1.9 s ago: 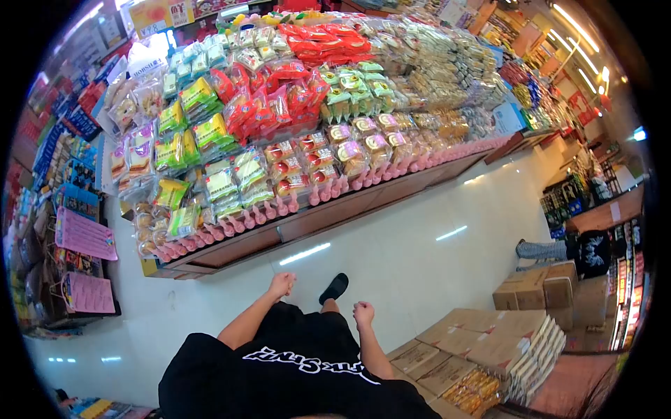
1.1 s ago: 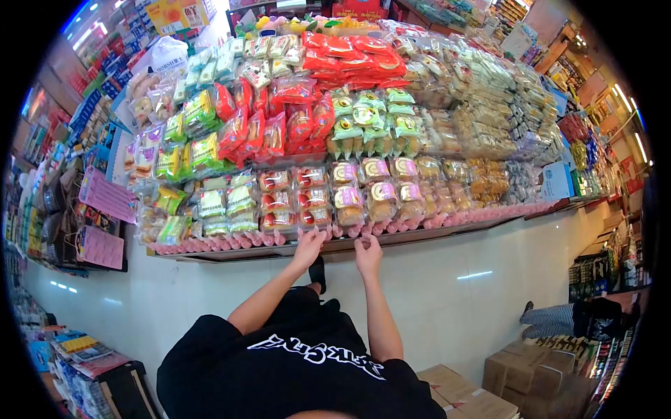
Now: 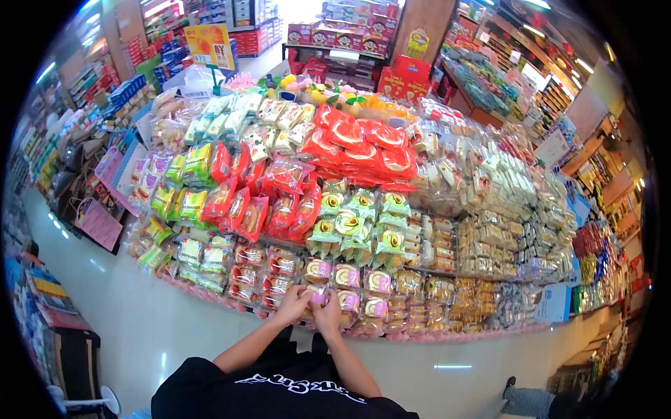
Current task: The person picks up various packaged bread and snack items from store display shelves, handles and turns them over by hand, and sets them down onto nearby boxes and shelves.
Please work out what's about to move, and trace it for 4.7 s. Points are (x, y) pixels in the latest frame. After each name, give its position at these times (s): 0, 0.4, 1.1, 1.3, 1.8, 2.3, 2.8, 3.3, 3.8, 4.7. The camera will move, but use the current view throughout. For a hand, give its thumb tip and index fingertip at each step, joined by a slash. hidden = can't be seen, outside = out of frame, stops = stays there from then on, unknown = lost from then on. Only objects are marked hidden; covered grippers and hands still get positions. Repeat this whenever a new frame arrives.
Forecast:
wrapped swirl cake with pink-purple label: (315, 296) (313, 303) (237, 343) (206, 369) (162, 406) (125, 405) (93, 389) (76, 395) outside outside
left hand: (311, 293)/(304, 287) (302, 302)/(292, 292) (239, 353)/(228, 344) (208, 377)/(196, 369) (166, 413)/(155, 407) (128, 408)/(122, 411) (99, 391)/(97, 395) (78, 396)/(79, 401) outside outside
right hand: (313, 299)/(328, 290) (315, 308)/(331, 291) (242, 350)/(248, 329) (213, 373)/(212, 358) (173, 409)/(167, 399) (133, 406)/(123, 395) (96, 388)/(90, 382) (79, 392)/(75, 388) outside outside

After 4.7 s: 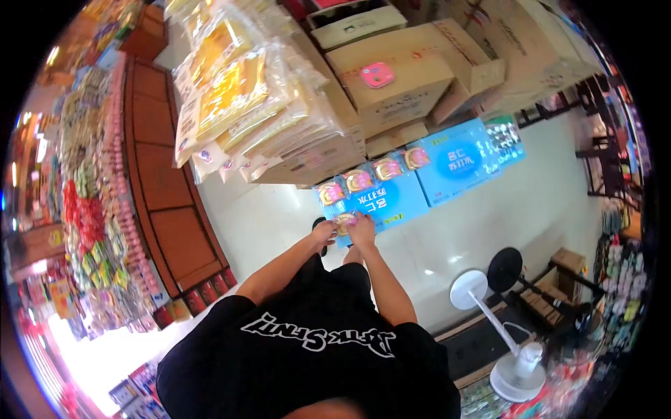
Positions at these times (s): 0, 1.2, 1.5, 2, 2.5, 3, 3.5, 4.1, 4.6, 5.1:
left hand: (339, 226)/(339, 225) (218, 264)/(228, 259) (194, 271)/(202, 265) (181, 235)/(186, 231) (178, 213)/(182, 214) (166, 197)/(167, 200) (150, 196)/(153, 198) (139, 193)/(143, 195) (97, 169)/(101, 168) (93, 174)/(95, 178)
right hand: (348, 223)/(356, 215) (262, 247)/(267, 234) (222, 248)/(224, 235) (153, 274)/(151, 270) (119, 266)/(113, 269) (109, 240)/(107, 240) (85, 204)/(85, 201) (70, 186)/(72, 187) (77, 169)/(77, 169) (89, 171)/(89, 170)

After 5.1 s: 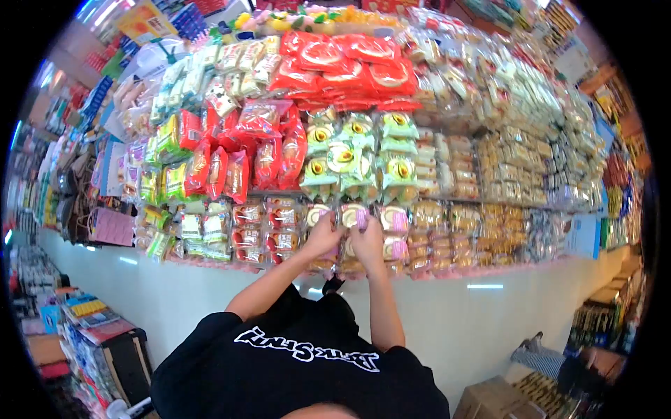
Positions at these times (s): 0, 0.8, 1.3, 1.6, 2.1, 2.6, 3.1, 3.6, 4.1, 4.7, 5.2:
wrapped swirl cake with pink-purple label: (353, 217) (281, 248) (190, 322) (182, 353) (160, 378) (144, 373) (140, 391) (152, 417) outside outside outside
left hand: (345, 227)/(340, 215) (279, 258)/(263, 251) (193, 332)/(183, 329) (180, 366)/(175, 357) (159, 381)/(166, 385) (144, 379)/(150, 380) (140, 396)/(146, 394) outside/(158, 418) outside outside outside
right hand: (356, 226)/(366, 216) (279, 255)/(290, 242) (186, 334)/(184, 313) (182, 355)/(174, 341) (158, 379)/(149, 370) (142, 374)/(137, 368) (137, 392)/(134, 387) (150, 418)/(148, 418) outside outside outside

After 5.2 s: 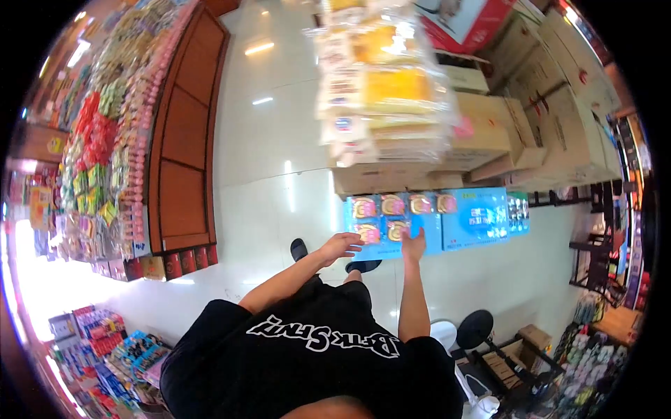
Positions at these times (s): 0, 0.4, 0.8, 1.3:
left hand: (357, 237)/(361, 237) (257, 222)/(267, 223) (195, 224)/(204, 221) (168, 195)/(177, 192)
right hand: (405, 231)/(421, 227) (319, 229)/(340, 220) (245, 203)/(261, 187) (203, 172)/(215, 156)

